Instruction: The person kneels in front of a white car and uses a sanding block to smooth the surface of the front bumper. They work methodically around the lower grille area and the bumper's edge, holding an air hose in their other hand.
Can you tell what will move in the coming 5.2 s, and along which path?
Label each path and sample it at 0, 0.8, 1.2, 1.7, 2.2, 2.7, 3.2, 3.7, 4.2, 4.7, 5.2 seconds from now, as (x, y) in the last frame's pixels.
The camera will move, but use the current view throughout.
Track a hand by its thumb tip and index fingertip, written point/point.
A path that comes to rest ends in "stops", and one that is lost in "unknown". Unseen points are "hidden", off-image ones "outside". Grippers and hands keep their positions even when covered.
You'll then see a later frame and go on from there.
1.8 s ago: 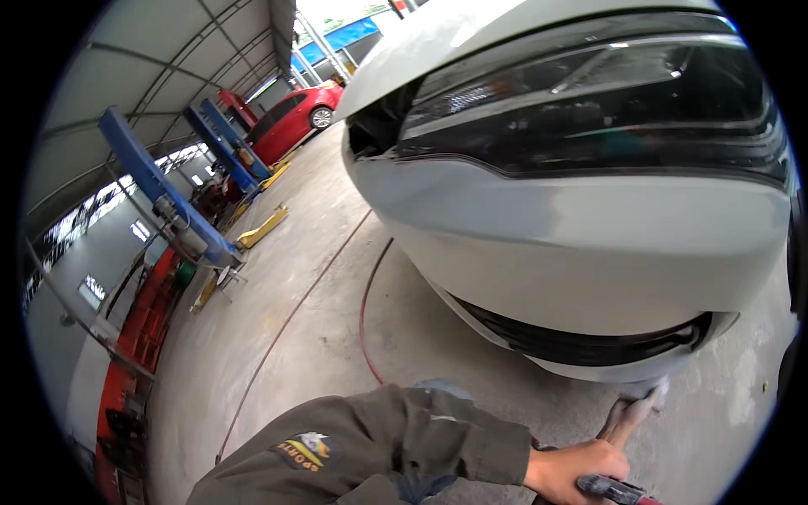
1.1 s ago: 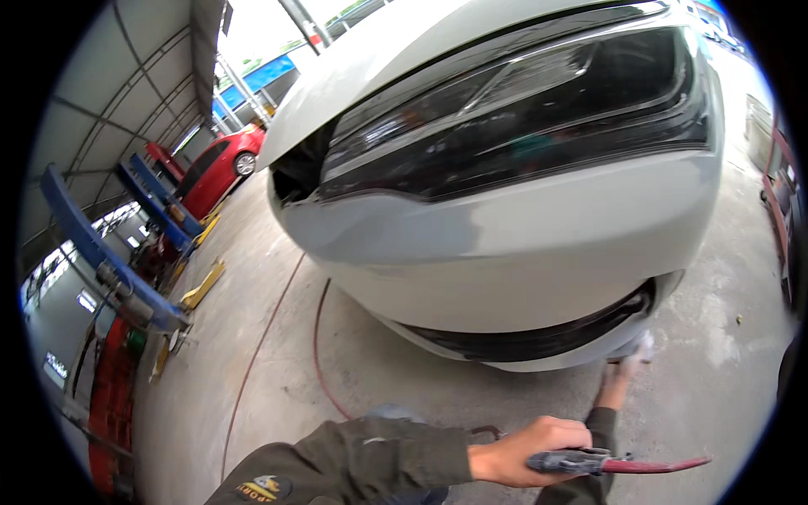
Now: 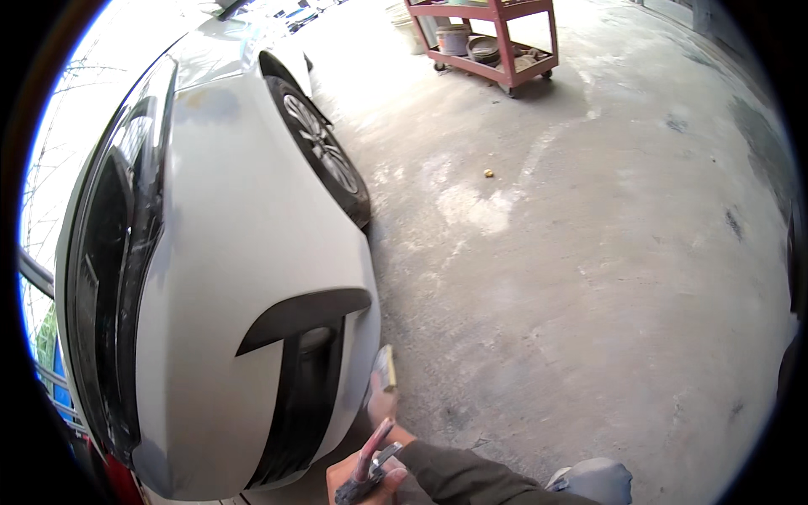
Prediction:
yellow and grey sanding pad: (388, 367) (432, 352) (399, 352) (390, 337) (383, 326) (410, 395) (389, 389) (402, 367) (385, 350) (382, 327) (378, 345)
air blow gun with red nozzle and hose: (362, 481) (433, 430) (392, 445) (352, 436) (344, 435) (359, 472) (346, 473) (353, 457) (339, 432) (335, 413) (329, 441)
left hand: (397, 468)/(390, 452) (454, 423)/(445, 426) (415, 438)/(404, 442) (375, 432)/(368, 434) (366, 429)/(359, 434) (382, 466)/(374, 467) (368, 468)/(360, 469) (375, 453)/(366, 454) (360, 428)/(352, 432) (355, 409)/(348, 414) (349, 437)/(344, 438)
right hand: (376, 369)/(377, 369) (428, 357)/(433, 344) (404, 362)/(408, 340) (396, 352)/(398, 328) (388, 339)/(390, 316) (416, 390)/(414, 385) (377, 383)/(387, 384) (392, 360)/(403, 363) (380, 342)/(383, 343) (376, 318)/(380, 319) (371, 337)/(383, 338)

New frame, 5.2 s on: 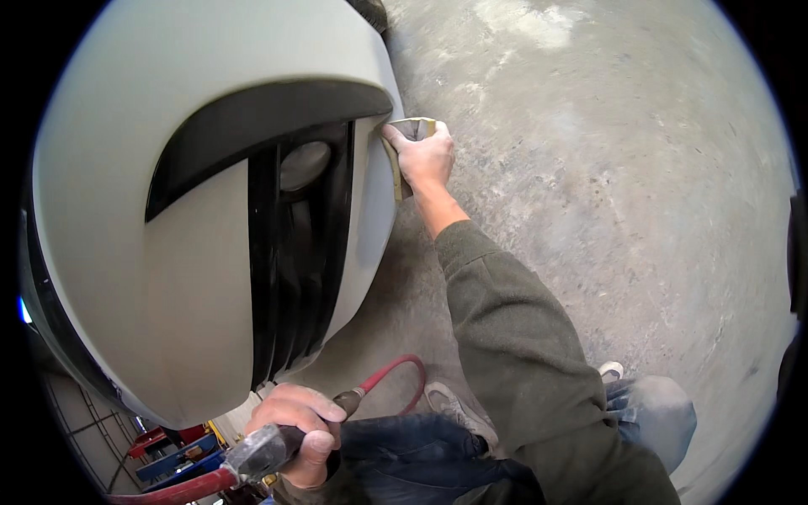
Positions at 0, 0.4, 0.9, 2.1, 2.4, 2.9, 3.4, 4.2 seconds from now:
yellow and grey sanding pad: (403, 148) (390, 258) (398, 271) (412, 206) (406, 221) (391, 206) (372, 195) (349, 170)
air blow gun with red nozzle and hose: (264, 452) (290, 488) outside outside outside outside outside (194, 497)
left hand: (324, 434)/(315, 426) (346, 480)/(331, 465) outside/(321, 503) outside outside outside outside (258, 503)/(258, 483)
right hand: (387, 131)/(414, 136) (372, 248)/(391, 236) (399, 262)/(412, 263) (419, 230)/(449, 191) (415, 235)/(435, 185) (365, 234)/(412, 189) (367, 197)/(387, 176) (356, 153)/(359, 148)

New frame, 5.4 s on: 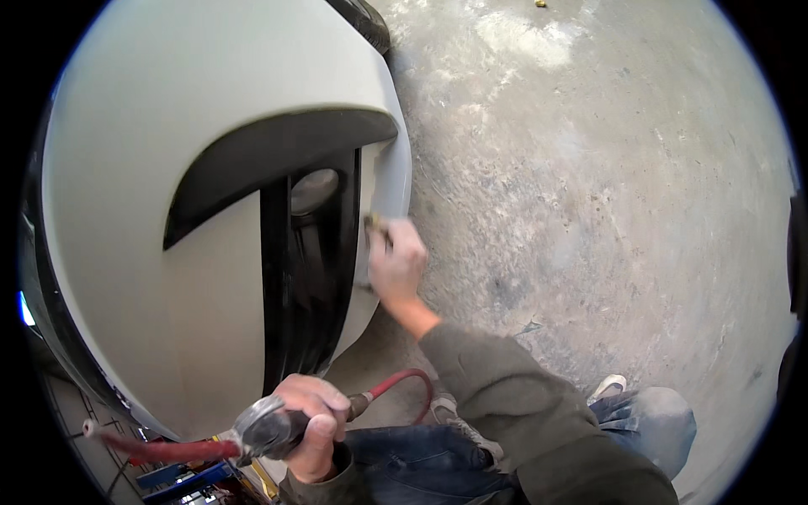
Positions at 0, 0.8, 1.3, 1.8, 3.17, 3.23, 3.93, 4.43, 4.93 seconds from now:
yellow and grey sanding pad: (374, 240) (395, 172) (399, 205) (364, 327) (420, 150) (417, 149) (399, 145) (395, 148) (443, 201)
air blow gun with red nozzle and hose: (268, 431) (277, 435) (257, 476) (245, 476) (294, 459) (287, 458) (268, 451) (248, 504) outside
left hand: (326, 422)/(319, 416) (342, 417)/(333, 409) (321, 462)/(318, 449) (292, 468)/(293, 459) (357, 443)/(345, 432) (356, 441)/(344, 431) (337, 439)/(328, 429) (323, 497)/(326, 491) outside
right hand: (377, 230)/(380, 232) (401, 167)/(407, 170) (407, 190)/(407, 190) (372, 308)/(375, 305) (420, 140)/(427, 135) (421, 132)/(427, 127) (408, 123)/(407, 118) (400, 125)/(405, 124) (452, 142)/(465, 154)

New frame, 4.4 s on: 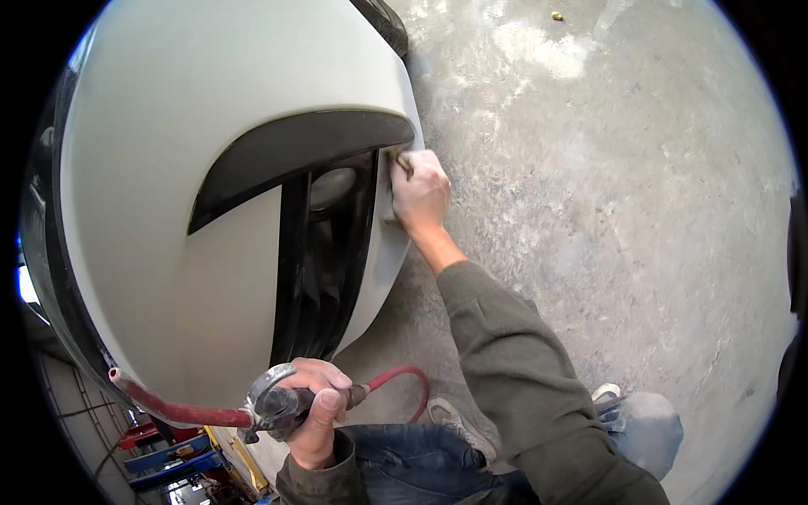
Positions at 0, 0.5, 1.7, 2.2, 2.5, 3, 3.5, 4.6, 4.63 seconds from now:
yellow and grey sanding pad: (394, 181) (429, 221) (347, 184) (357, 195) (370, 184) (370, 197) (380, 171) (388, 170) (386, 179)
air blow gun with red nozzle and hose: (278, 405) (281, 420) (179, 395) (208, 382) (226, 364) (237, 339) (265, 318) (285, 311) (281, 312)
left hand: (332, 393)/(332, 401) (339, 404)/(336, 414) (214, 392)/(216, 400) (244, 378)/(247, 382) (266, 352)/(268, 364) (277, 327)/(281, 346) (307, 307)/(308, 325) (325, 302)/(322, 312) (324, 303)/(321, 316)
right hand: (398, 164)/(402, 163) (436, 177)/(448, 185) (337, 144)/(368, 146) (343, 157)/(408, 143) (356, 150)/(420, 130) (363, 155)/(420, 136) (377, 137)/(429, 123) (389, 144)/(434, 133) (388, 152)/(433, 141)

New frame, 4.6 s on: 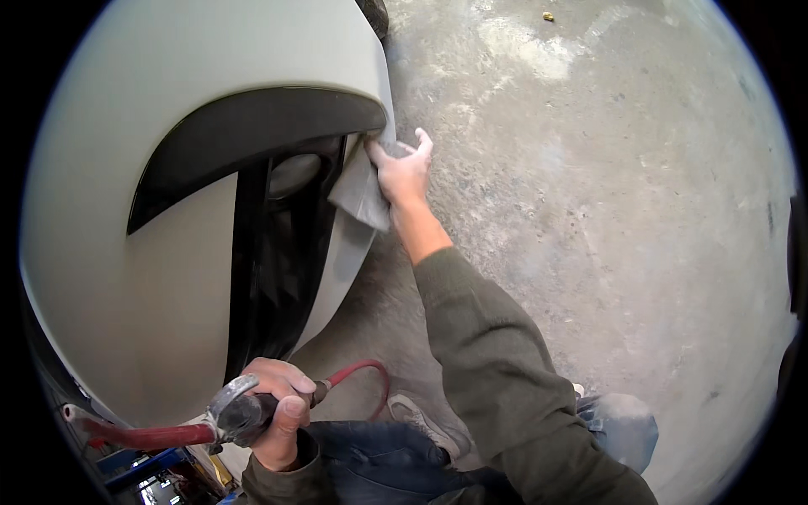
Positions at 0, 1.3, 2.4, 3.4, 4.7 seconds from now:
yellow and grey sanding pad: (362, 187) (432, 201) (374, 297) (353, 382) (378, 339)
air blow gun with red nozzle and hose: (242, 415) outside outside outside outside
left hand: (299, 404)/(296, 408) outside outside outside/(314, 503) outside
right hand: (367, 153)/(422, 140) (384, 245)/(389, 194) (354, 316)/(347, 284) (369, 386)/(361, 376) (379, 361)/(389, 331)

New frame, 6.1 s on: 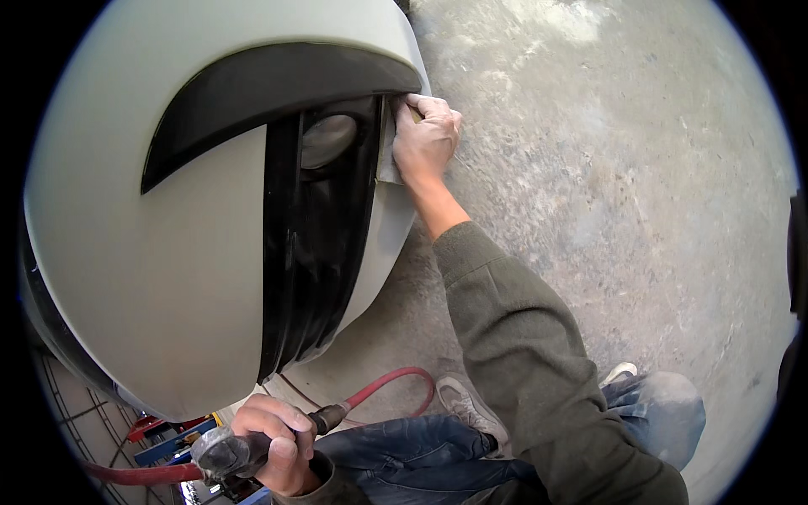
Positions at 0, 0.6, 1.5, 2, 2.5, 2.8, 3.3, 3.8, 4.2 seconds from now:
yellow and grey sanding pad: (393, 146) (384, 155) (328, 346) (329, 390) (407, 243) (371, 227) (328, 164) (365, 152) (376, 128)
air blow gun with red nozzle and hose: (229, 453) (215, 397) (205, 452) outside outside outside (146, 504) (178, 482) (209, 411)
left hand: (280, 444)/(279, 435) (260, 388)/(260, 388) (236, 449)/(238, 445) outside/(236, 500) outside outside outside (229, 492)/(238, 481) (265, 406)/(265, 399)
right hand: (397, 104)/(403, 101) (376, 114)/(379, 110) (326, 327)/(330, 329) (335, 361)/(339, 358) (409, 256)/(423, 240) (380, 251)/(367, 215) (358, 182)/(329, 118) (383, 166)/(363, 121) (392, 138)/(378, 100)

